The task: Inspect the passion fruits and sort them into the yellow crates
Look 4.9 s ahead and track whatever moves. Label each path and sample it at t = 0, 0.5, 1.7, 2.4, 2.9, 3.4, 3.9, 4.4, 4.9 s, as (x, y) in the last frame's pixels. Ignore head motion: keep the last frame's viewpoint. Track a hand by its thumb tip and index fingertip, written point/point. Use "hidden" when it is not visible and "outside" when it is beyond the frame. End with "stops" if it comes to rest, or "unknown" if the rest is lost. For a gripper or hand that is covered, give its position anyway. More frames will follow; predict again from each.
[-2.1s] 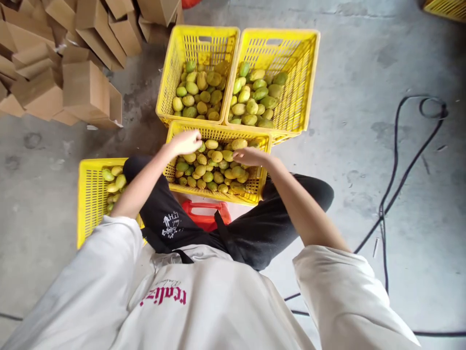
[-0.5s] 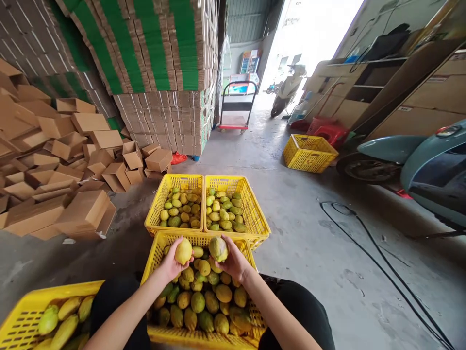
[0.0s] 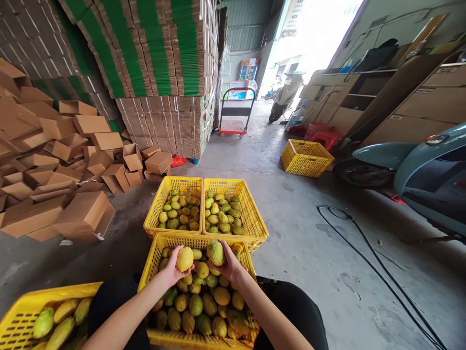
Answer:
yellow passion fruit: (185, 259) (184, 264) (186, 263) (184, 259) (183, 259) (184, 260) (184, 262) (183, 250) (180, 238)
green passion fruit: (216, 253) hidden (217, 253) (217, 252) (215, 251) (215, 252) (215, 254) (217, 252) (218, 240)
left hand: (184, 245)/(189, 254) (190, 250)/(186, 253) (186, 249)/(188, 256) (184, 245)/(185, 252) (181, 243)/(186, 249) (185, 247)/(188, 251) (184, 250)/(190, 252) (181, 239)/(184, 241) (173, 229)/(185, 228)

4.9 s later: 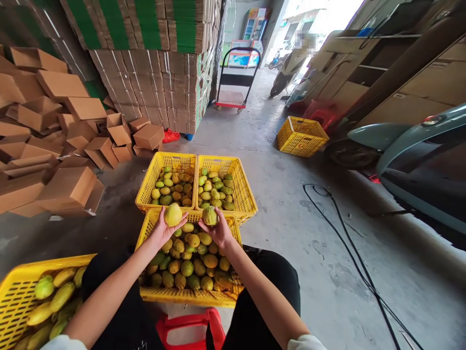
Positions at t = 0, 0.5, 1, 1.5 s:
yellow passion fruit: (173, 215) (170, 217) (171, 223) (171, 226)
left hand: (165, 206)/(177, 205) (169, 209)/(173, 209) (169, 213)/(175, 213) (172, 215)/(178, 219)

